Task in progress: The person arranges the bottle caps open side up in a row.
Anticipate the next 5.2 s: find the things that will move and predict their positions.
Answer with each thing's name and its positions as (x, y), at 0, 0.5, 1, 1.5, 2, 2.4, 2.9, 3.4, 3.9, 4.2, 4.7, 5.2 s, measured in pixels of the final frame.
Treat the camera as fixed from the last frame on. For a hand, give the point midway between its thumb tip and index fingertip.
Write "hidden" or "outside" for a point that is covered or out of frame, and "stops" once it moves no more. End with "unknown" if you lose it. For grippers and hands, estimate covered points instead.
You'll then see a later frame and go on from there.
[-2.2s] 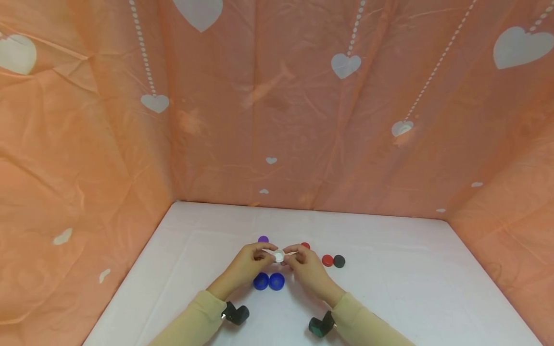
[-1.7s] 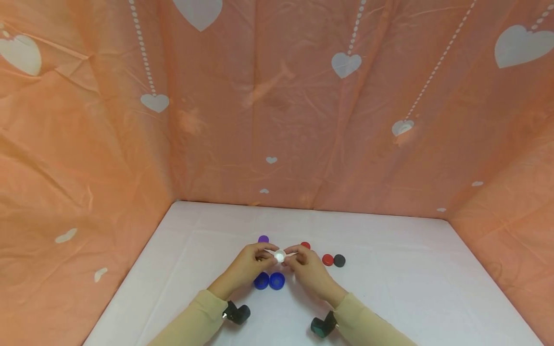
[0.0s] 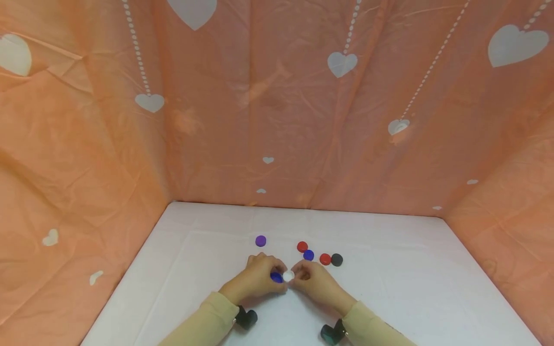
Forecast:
purple bottle cap: (261, 240) (261, 240) (261, 240) (261, 240) (261, 240) (261, 240) (259, 242) (259, 242) (261, 241) (265, 238) (285, 255) (293, 267)
left hand: (283, 282) (283, 284) (282, 285) (269, 262) (257, 244) (254, 243) (253, 246) (254, 247) (257, 245) (261, 240) (281, 258) (289, 269)
right hand: (287, 279) (287, 285) (287, 285) (280, 260) (265, 245) (261, 242) (260, 246) (259, 247) (260, 246) (264, 241) (284, 258) (293, 269)

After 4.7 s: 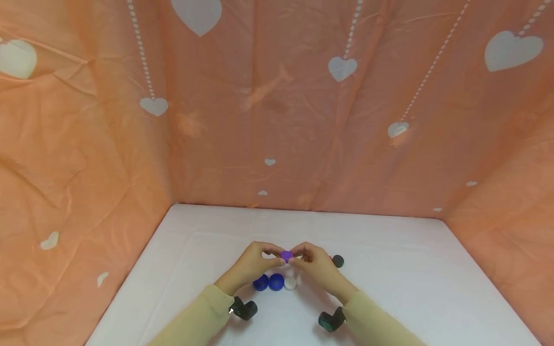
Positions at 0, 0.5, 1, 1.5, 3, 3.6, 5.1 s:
purple bottle cap: (287, 256) (295, 267) (293, 267) (294, 266) (296, 267) (297, 271) (303, 282)
left hand: (283, 259) (290, 269) (289, 270) (290, 267) (290, 265) (293, 274) (298, 285)
right hand: (286, 259) (295, 270) (293, 269) (294, 268) (298, 266) (297, 272) (302, 285)

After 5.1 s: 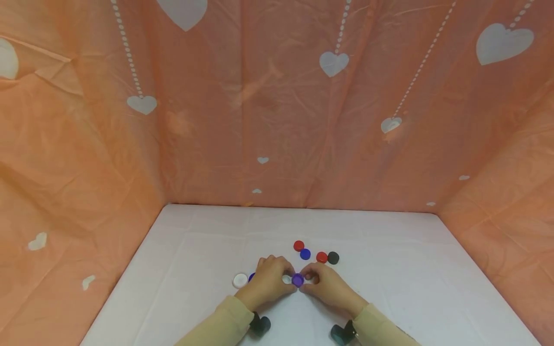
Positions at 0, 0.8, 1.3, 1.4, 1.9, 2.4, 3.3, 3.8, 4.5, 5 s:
left hand: (293, 283) (288, 269) (289, 247) (290, 246) (292, 249) (291, 249) (289, 252) (291, 258) (294, 253) (294, 252)
right hand: (297, 283) (301, 270) (300, 244) (299, 243) (297, 243) (293, 247) (292, 252) (292, 259) (296, 253) (299, 250)

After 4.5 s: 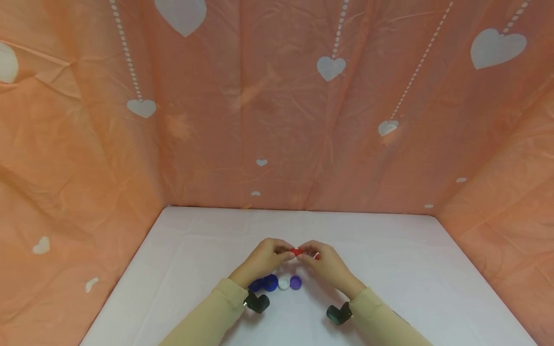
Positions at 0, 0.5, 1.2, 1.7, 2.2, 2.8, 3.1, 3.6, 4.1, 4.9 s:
red bottle cap: (296, 252) (298, 252) (299, 253) (301, 256) (304, 262) (308, 276) (308, 281) stops
left hand: (292, 254) (292, 254) (293, 253) (295, 253) (300, 266) (304, 280) (304, 285) (303, 286) (303, 285) (300, 259)
right hand: (295, 254) (298, 251) (299, 253) (300, 258) (302, 264) (306, 281) (307, 285) (307, 286) (307, 286) (306, 256)

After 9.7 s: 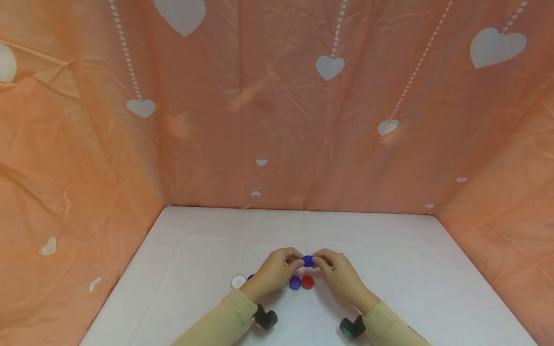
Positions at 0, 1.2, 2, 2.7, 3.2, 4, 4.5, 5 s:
small blue bottle cap: (308, 261) (310, 263) (318, 274) (319, 281) stops
left hand: (301, 263) (305, 265) (315, 278) (313, 285) (315, 286) (311, 258) (313, 263) (311, 264)
right hand: (308, 260) (309, 265) (316, 277) (316, 284) (317, 285) (325, 258) (320, 259) (319, 262)

